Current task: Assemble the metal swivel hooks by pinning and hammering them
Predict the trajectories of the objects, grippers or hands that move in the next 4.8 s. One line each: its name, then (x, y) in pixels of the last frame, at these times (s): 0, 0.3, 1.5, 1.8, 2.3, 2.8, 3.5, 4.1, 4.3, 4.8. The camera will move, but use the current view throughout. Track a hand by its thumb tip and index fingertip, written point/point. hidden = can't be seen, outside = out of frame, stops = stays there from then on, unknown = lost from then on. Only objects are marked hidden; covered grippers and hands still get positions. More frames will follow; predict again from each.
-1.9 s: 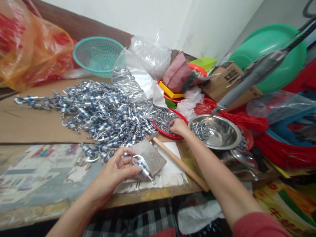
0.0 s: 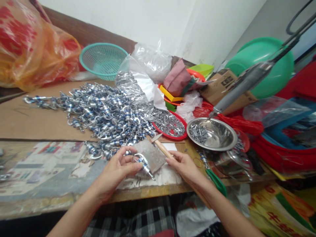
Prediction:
small hammer with wooden handle: (177, 162) (178, 164) (189, 167) stops
silver and blue swivel hook: (145, 165) (145, 166) (31, 149) stops
silver and blue swivel hook: (93, 150) (93, 150) (93, 150) (92, 148) (143, 161) (144, 159) (146, 172) (143, 175) stops
right hand: (167, 158)/(164, 153) (180, 173)/(172, 155) (173, 136)/(169, 133) (161, 127)/(162, 126) (170, 124)/(168, 124) (148, 158)/(146, 147) (153, 172)/(154, 160) (158, 179)/(143, 176) (158, 178)/(143, 174) (153, 178)/(140, 175)

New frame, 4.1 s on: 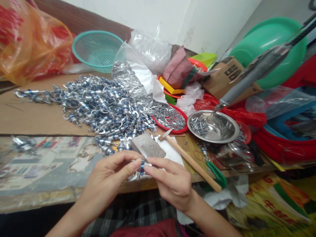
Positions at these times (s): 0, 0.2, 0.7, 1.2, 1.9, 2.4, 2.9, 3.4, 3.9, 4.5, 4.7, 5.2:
silver and blue swivel hook: (142, 168) (141, 168) (140, 168) (142, 165) (144, 162) stops
left hand: (141, 162)/(143, 164) (140, 161)/(142, 167) (139, 161)/(141, 165) (143, 157)/(141, 152) (146, 156)/(138, 139) (143, 156)/(131, 139) stops
right hand: (157, 172)/(141, 169) (157, 171)/(142, 168) (152, 172)/(138, 168) (149, 171)/(142, 165) (154, 139)/(152, 137) (150, 146)/(147, 148) (153, 161)/(141, 157) (143, 156)/(139, 156) (148, 153)/(145, 156) (138, 151)/(137, 153) (162, 142)/(159, 141) (177, 159)/(174, 143)

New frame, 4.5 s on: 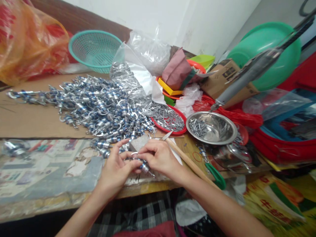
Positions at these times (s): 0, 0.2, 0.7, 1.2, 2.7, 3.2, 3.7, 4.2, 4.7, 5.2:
small hammer with wooden handle: (190, 163) (190, 163) (188, 159) (184, 177) (189, 165) stops
silver and blue swivel hook: hidden hidden hidden hidden (145, 163) (145, 164) (144, 167) stops
left hand: (143, 159)/(130, 140) (143, 159)/(129, 141) (143, 160)/(130, 140) (142, 159)/(130, 140) (141, 163)/(146, 160) (144, 165)/(147, 157) (144, 168)/(149, 163) (143, 167)/(146, 169) (143, 166)/(144, 169) (146, 167)/(138, 146)
right hand: (138, 154)/(137, 157) (162, 144)/(159, 144) (177, 162)/(173, 146) (177, 176)/(167, 159) (170, 122)/(168, 123) (154, 168)/(150, 166) (157, 178)/(153, 174) (156, 181)/(149, 175) (156, 174)/(147, 173) (161, 147)/(157, 145)

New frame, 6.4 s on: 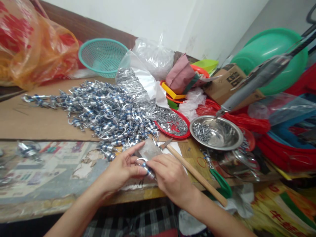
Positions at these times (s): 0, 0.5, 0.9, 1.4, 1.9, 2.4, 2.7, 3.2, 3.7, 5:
small hammer with wooden handle: (193, 171) (193, 171) (193, 171) (193, 170) (193, 175) (193, 175) (193, 175) (192, 173) (197, 187) (183, 156)
small silver latch pin: (148, 163) (147, 164) (145, 162) (152, 162) (160, 151) (146, 162) (147, 164) hidden hidden hidden
left hand: (150, 170)/(144, 144) (151, 171)/(144, 145) (151, 171)/(145, 145) (151, 170)/(143, 144) (150, 170)/(144, 144) (150, 171)/(145, 145) (149, 171)/(146, 146) (150, 170)/(147, 149) (150, 170)/(144, 145) (147, 165)/(151, 163)
right hand: (154, 166)/(146, 167) (148, 165)/(146, 168) (146, 161)/(143, 163) (180, 162)/(178, 157) (160, 153)/(159, 150) (153, 166)/(145, 167) (156, 175)/(147, 173) (182, 165)/(180, 160) (188, 186)/(173, 169) (172, 126)/(169, 126)

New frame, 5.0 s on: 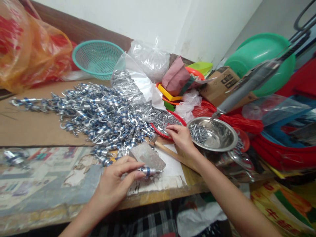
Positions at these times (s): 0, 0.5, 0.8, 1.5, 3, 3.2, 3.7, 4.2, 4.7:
silver and blue swivel hook: (147, 171) (143, 171) (149, 174) (141, 174) (144, 175) stops
left hand: (142, 171)/(147, 168) (143, 172)/(147, 161) (141, 173)/(147, 173) (146, 179)/(141, 161) (145, 174)/(137, 158) stops
right hand: (169, 129)/(166, 129) (146, 169)/(144, 168) (149, 178)/(149, 167) (150, 174)/(145, 171) (153, 162)/(144, 165) (151, 169)/(140, 171) (152, 166)/(145, 171) (148, 171)/(143, 175) (169, 155)/(165, 149)

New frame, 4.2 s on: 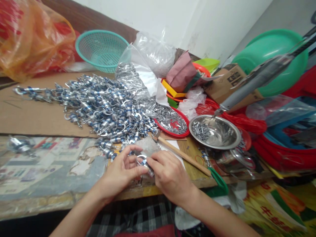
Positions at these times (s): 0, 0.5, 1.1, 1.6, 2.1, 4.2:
small hammer with wooden handle: (181, 154) (181, 155) (183, 161) (182, 165) stops
small silver latch pin: (147, 159) (152, 158) (152, 158) (160, 150) (147, 160) hidden
left hand: (151, 166)/(143, 151) (151, 166)/(142, 151) (151, 166)/(143, 150) (151, 167)/(143, 150) (151, 168)/(145, 150) (92, 157)/(99, 145)
right hand: (152, 164)/(147, 167) (172, 150)/(168, 144) (170, 153)/(167, 146) (160, 151)/(160, 152) (156, 169)/(147, 169) (173, 128)/(173, 123)

